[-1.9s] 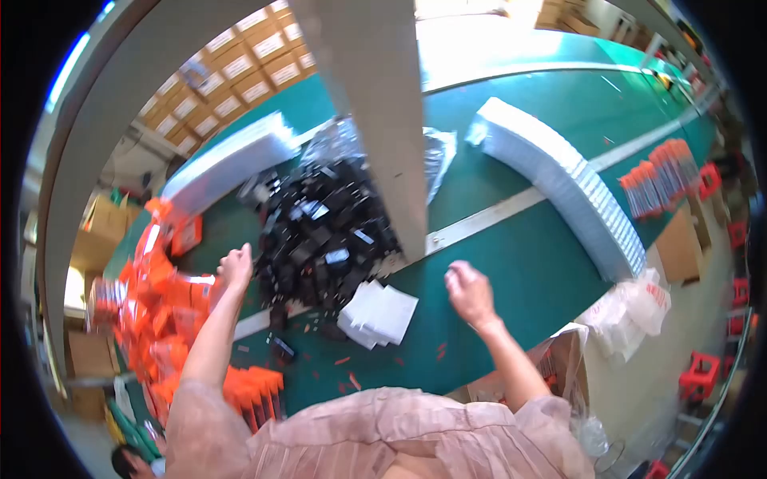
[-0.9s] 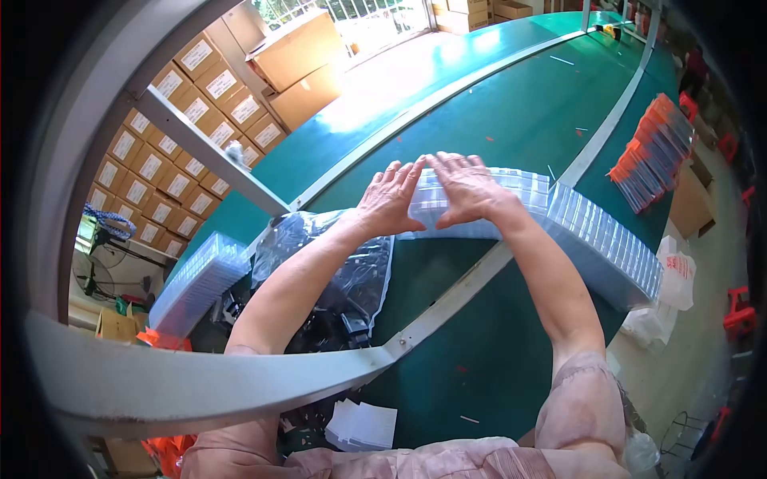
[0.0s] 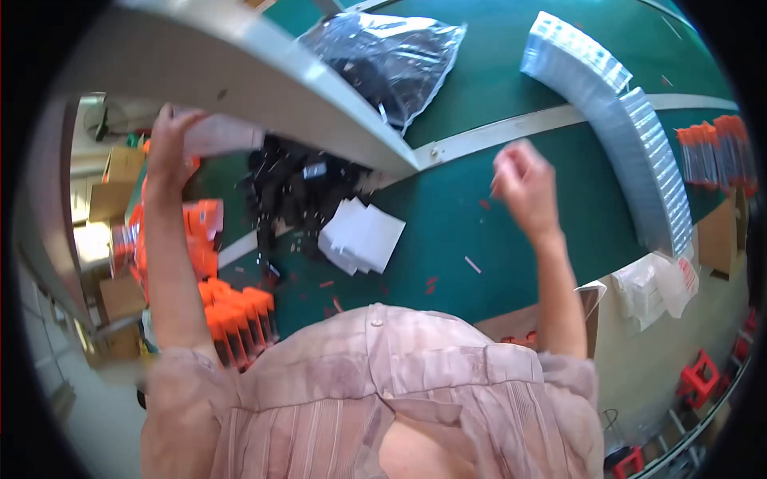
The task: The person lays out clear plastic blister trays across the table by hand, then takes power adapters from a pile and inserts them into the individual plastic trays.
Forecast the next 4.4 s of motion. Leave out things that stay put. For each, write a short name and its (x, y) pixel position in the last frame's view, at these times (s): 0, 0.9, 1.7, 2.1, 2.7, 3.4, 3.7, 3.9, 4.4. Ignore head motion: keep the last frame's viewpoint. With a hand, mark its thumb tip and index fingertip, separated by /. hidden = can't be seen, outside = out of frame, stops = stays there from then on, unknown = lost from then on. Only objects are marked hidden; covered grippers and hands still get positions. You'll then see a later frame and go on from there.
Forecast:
small stack of clear blister trays: (222, 134) (370, 289) (354, 292) (354, 292) (354, 292) (354, 292) (354, 292) (359, 289) (370, 283)
stack of white paper cards: (361, 237) (361, 237) (358, 222) (341, 248) (373, 227) (243, 146) (234, 155) stops
left hand: (203, 109)/(197, 93) (334, 345)/(319, 288) (344, 225)/(341, 211) (340, 262)/(348, 243) (352, 230)/(364, 219) (228, 149)/(232, 148) (254, 170)/(258, 156) (309, 343)/(308, 295) (365, 320)/(359, 259)
right hand: (500, 159)/(500, 163) (380, 267)/(384, 268) (354, 244)/(355, 253) (351, 262)/(354, 250) (377, 239)/(379, 218) (413, 295)/(413, 289) (367, 326)/(364, 285) (362, 327)/(357, 282) (379, 317)/(377, 313)

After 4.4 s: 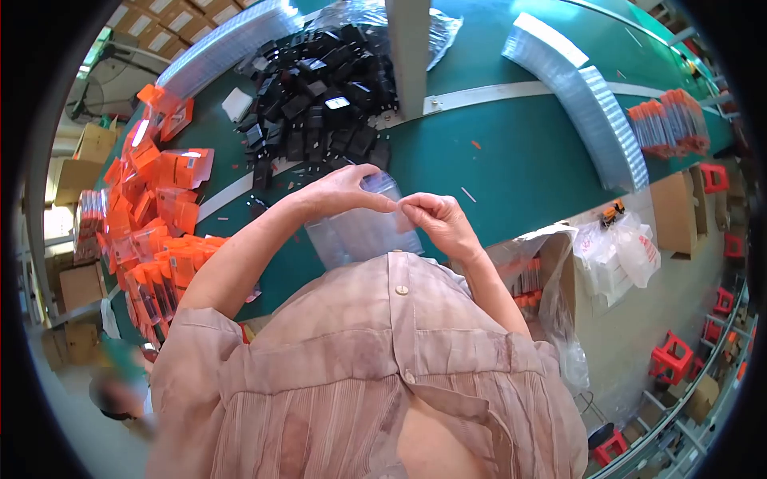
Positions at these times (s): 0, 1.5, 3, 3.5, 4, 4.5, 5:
small stack of clear blister trays: (363, 228) (405, 213) (398, 197) (413, 191) (418, 200) (418, 206) (417, 207)
clear plastic blister tray: hidden (572, 171) (572, 171) (572, 171) (568, 164) (570, 131) (570, 131)
left hand: (390, 211)/(373, 174) (449, 198)/(425, 148) (438, 208)/(436, 145) (441, 241)/(478, 198) (432, 233)/(466, 177) (438, 239)/(442, 170) (433, 241)/(441, 174)
right hand: (402, 211)/(396, 213) (506, 182)/(497, 181) (448, 208)/(443, 209) (539, 199)/(549, 179) (544, 180)/(553, 173) (452, 206)/(448, 208) (452, 212)/(442, 208)

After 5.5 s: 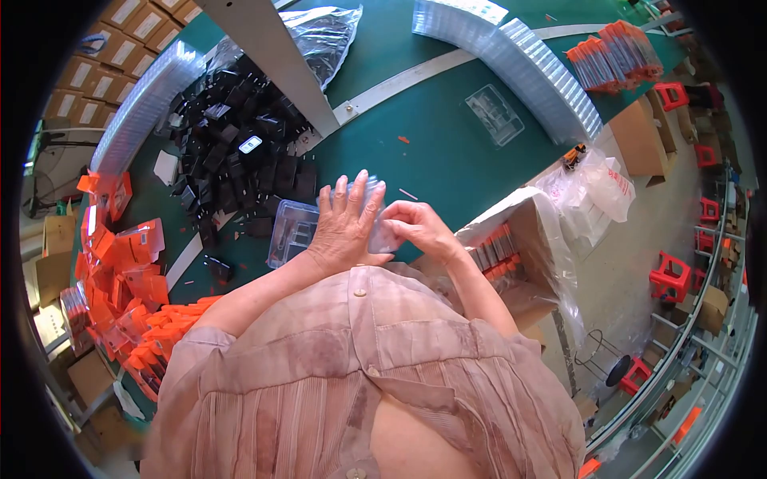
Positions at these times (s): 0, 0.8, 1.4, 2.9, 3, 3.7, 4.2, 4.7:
small stack of clear blister trays: (366, 218) (351, 223) (348, 228) (333, 230) (337, 229) (337, 231) (336, 234) (318, 255)
left hand: (384, 254)/(379, 186) (380, 261)/(374, 195) (379, 257)/(357, 190) (366, 258)/(356, 203) (369, 255)/(357, 201) (371, 248)/(339, 189) (354, 265)/(346, 205) (344, 281)/(325, 222)
right hand: (385, 222)/(381, 224) (500, 129)/(500, 129) (378, 228)/(366, 231) (452, 147)/(464, 134) (410, 154)/(423, 131) (357, 224)/(355, 226) (359, 228)/(358, 234) (408, 183)/(415, 174)

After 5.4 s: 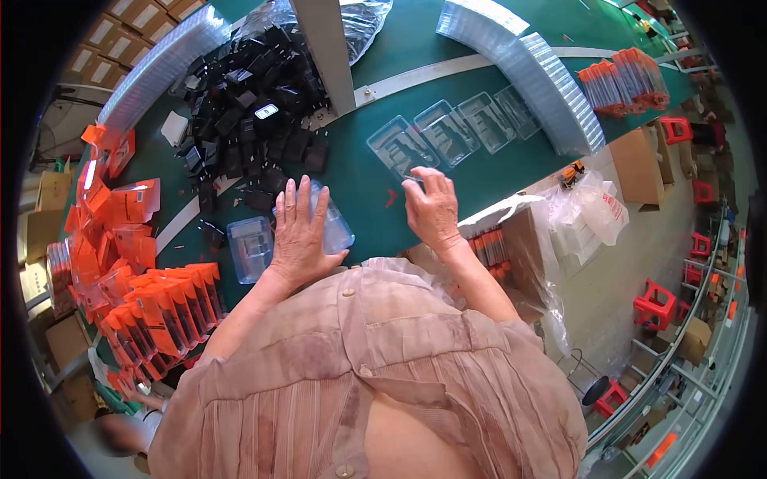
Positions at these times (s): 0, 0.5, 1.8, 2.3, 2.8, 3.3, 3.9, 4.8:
small stack of clear blister trays: (319, 220) (319, 221) (326, 213) (329, 210) (332, 208) (330, 208) (324, 214) (337, 233)
clear plastic blister tray: (518, 111) (518, 111) (518, 111) (508, 146) (504, 145) (508, 107) (521, 118) (521, 118)
clear plastic blister tray: (488, 122) (488, 122) (485, 120) (486, 104) (481, 87) (478, 123) (480, 115) (480, 115)
clear plastic blister tray: (447, 133) (448, 151) (444, 141) stops
clear plastic blister tray: (404, 150) (390, 143) stops
right hand: (413, 192)/(409, 181) (410, 155)/(436, 162) (508, 125)/(490, 106) (501, 112)/(520, 119) (515, 129)/(491, 93) (496, 134)/(514, 116) (390, 194)/(369, 173) (374, 228)/(362, 207)

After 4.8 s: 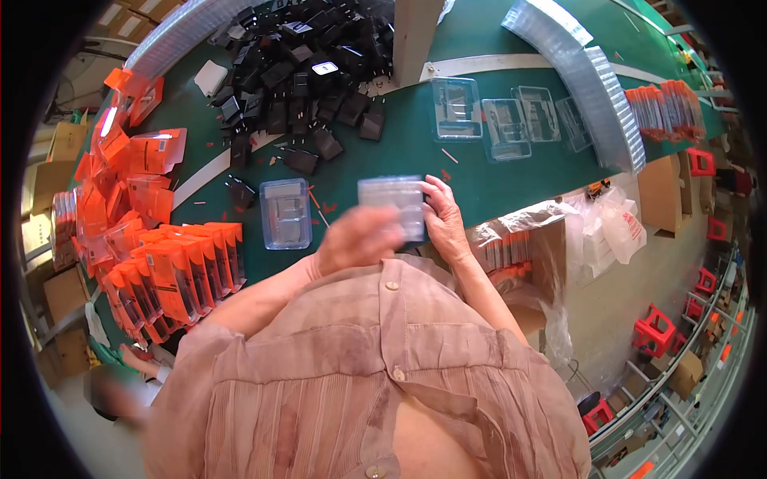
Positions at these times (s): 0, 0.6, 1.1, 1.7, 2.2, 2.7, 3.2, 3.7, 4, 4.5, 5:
small stack of clear blister trays: (392, 207) (380, 213) (386, 212) (386, 210) (390, 211) (440, 213) (474, 195) (474, 194) (480, 197) (453, 220) (443, 231)
left hand: (393, 245)/(401, 223) (383, 249)/(370, 192) (391, 250)/(406, 184) (392, 248)/(401, 180) (392, 247)/(405, 180) (429, 250)/(457, 196) (468, 225)/(487, 169) (473, 228)/(485, 170) (470, 235)/(498, 163) (449, 261)/(478, 193) (437, 272)/(466, 205)
right hand: (424, 208)/(415, 184) (405, 208)/(401, 209) (408, 213)/(399, 213) (409, 222)/(396, 214) (406, 220)/(395, 214) (462, 207)/(457, 212) (584, 189)/(577, 189) (577, 176)/(589, 174) (497, 199)/(491, 199) (470, 221)/(457, 223) (461, 231)/(449, 231)

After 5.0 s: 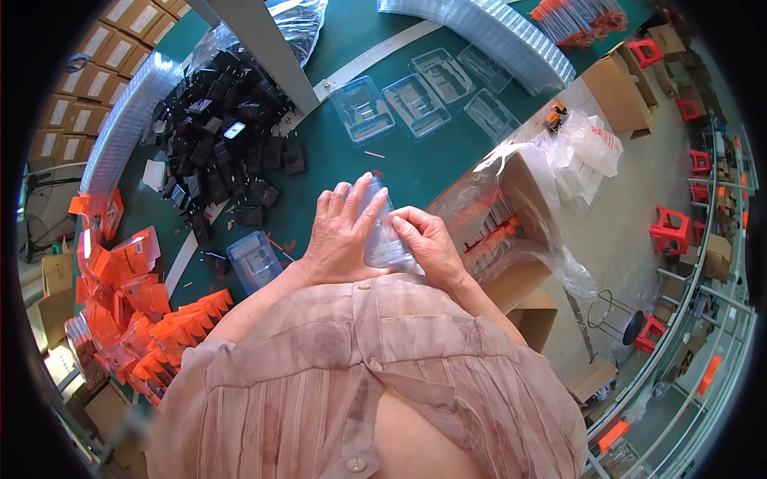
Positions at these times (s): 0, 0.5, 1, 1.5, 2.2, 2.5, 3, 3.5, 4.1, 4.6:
small stack of clear blister trays: (378, 228) (379, 234) (361, 224) (357, 214) (351, 210) (347, 229) (328, 256) (291, 266) (292, 261) (278, 281)
clear plastic blister tray: hidden hidden (458, 167) (445, 131) stops
clear plastic blister tray: hidden hidden hidden hidden hidden hidden hidden (347, 189) (327, 151) (320, 160)
left hand: (391, 266)/(386, 195) (389, 271)/(388, 202) (372, 256)/(360, 193) (369, 246)/(355, 182) (368, 245)/(353, 177) (367, 265)/(352, 199) (356, 284)/(334, 221) (312, 279)/(272, 235) (316, 280)/(280, 230) (305, 298)/(261, 254)
right hand: (394, 220)/(384, 225) (387, 225)/(382, 230) (483, 159)/(475, 165) (451, 184)/(486, 162) (363, 195)/(363, 204) (363, 216)/(359, 230) (336, 245)/(333, 256) (370, 173)/(369, 182) (335, 164)/(351, 145) (291, 179)/(272, 152)

